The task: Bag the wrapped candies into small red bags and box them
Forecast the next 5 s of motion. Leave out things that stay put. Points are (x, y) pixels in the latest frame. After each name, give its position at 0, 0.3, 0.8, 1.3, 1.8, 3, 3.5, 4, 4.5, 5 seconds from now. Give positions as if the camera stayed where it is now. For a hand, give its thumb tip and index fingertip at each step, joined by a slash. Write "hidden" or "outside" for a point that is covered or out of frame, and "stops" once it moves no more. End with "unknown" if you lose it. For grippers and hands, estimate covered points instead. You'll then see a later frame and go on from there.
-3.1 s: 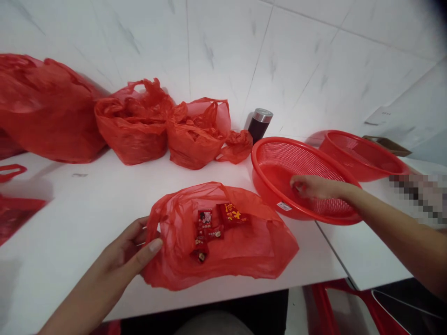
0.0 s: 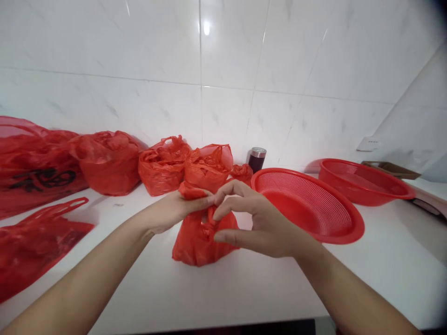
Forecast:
small red plastic bag: (204, 233) (211, 230) (214, 242) (206, 234) (206, 242) (193, 238) (196, 243) (133, 246) hidden hidden
left hand: (217, 198)/(219, 212) (201, 210)/(209, 212) (200, 210)/(213, 192) (169, 212)/(169, 225) (201, 204)/(198, 215) (181, 209)/(176, 215) (189, 211)/(191, 204) (131, 228)/(127, 235) (29, 233)/(17, 228) (146, 224)/(148, 213)
right hand: (220, 221)/(215, 215) (216, 194)/(206, 188) (212, 213)/(210, 196) (238, 224)/(233, 231) (218, 237)/(217, 233) (233, 246)/(214, 234) (225, 239)/(218, 239) (227, 239)/(225, 241) (226, 245)/(224, 243) (241, 222)/(242, 210)

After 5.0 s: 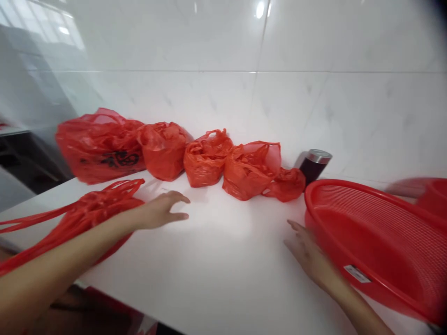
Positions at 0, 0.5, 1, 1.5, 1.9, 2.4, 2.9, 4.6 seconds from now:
small red plastic bag: (286, 184) (286, 184) (286, 206) (305, 230) (280, 237) (268, 255) (276, 252) (270, 217)
left hand: (186, 216)/(189, 204) (267, 235)/(267, 222) (254, 213)/(256, 206) (257, 213)/(258, 214) (237, 197)/(240, 203) (227, 228)/(232, 233) (242, 222)/(249, 212) (228, 206)/(230, 197)
right hand: (287, 241)/(288, 225) (293, 237)/(295, 218) (280, 232)/(279, 239) (345, 257)/(340, 255) (404, 245)/(397, 222) (301, 264)/(280, 248) (296, 258)/(270, 222) (359, 244)/(328, 199)

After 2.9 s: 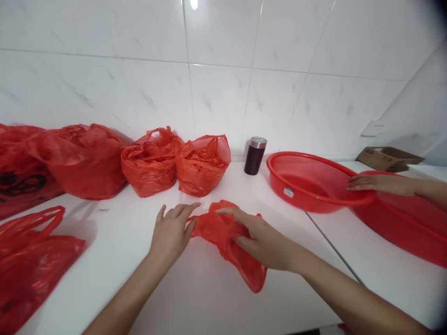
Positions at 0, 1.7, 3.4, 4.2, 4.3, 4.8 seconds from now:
small red plastic bag: (229, 238) (218, 208) (245, 275) (224, 256) (226, 257) (230, 256)
dark red wrapped candy: hidden (322, 196) (299, 199) (239, 242) (238, 242) (245, 239)
pair of dark red wrapped candies: hidden (329, 234) (329, 234) (329, 234) (331, 236) (312, 196)
left hand: (198, 221)/(204, 208) (167, 212)/(172, 201) (193, 256)/(197, 232) (198, 264)/(207, 239) (199, 267)/(208, 244) (203, 262)/(208, 231)
right hand: (242, 237)/(217, 214) (284, 208)/(260, 179) (294, 206)/(286, 201) (299, 203)/(292, 190) (312, 217)/(310, 208) (298, 201)/(300, 197)

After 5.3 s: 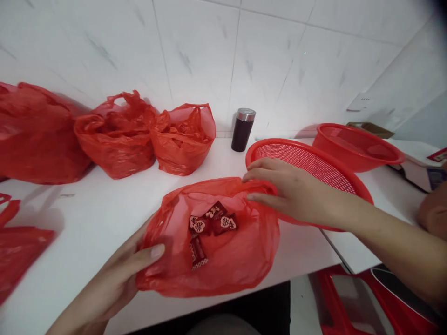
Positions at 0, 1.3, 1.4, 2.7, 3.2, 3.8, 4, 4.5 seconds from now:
small red plastic bag: (211, 237) (205, 250) (204, 256) (174, 243) (157, 185) (141, 181) (120, 178) (169, 194)
dark red wrapped candy: (220, 219) (227, 222) (228, 225) hidden hidden hidden hidden hidden
left hand: (171, 239)/(174, 205) (142, 253)/(135, 246) (139, 251)/(134, 252) unknown
right hand: (252, 194)/(246, 185) (293, 188)/(276, 177) (288, 189)/(275, 184) (288, 139)/(264, 145) (252, 95)/(224, 96) (159, 138)/(153, 134) (134, 146)/(122, 138) (167, 161)/(160, 168)

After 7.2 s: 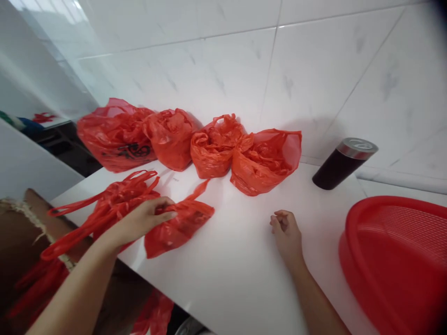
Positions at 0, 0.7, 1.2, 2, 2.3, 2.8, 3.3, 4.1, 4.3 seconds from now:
red bag stuffed with crumpled bags: (265, 162) (265, 162) (262, 173) (264, 186) (265, 186) (257, 176) (252, 169) (262, 168) (262, 168)
small red plastic bag: hidden hidden hidden hidden (312, 204) (354, 203) (401, 201) (374, 215) (413, 195)
left hand: (177, 211)/(174, 214) (242, 181)/(235, 175) (234, 187)/(233, 186) (243, 191)/(239, 185) (245, 194)/(243, 186) unknown
right hand: (272, 216)/(276, 216) (272, 216)/(273, 217) (289, 179)/(292, 172) (294, 195)/(290, 187) (315, 183)/(313, 180) unknown

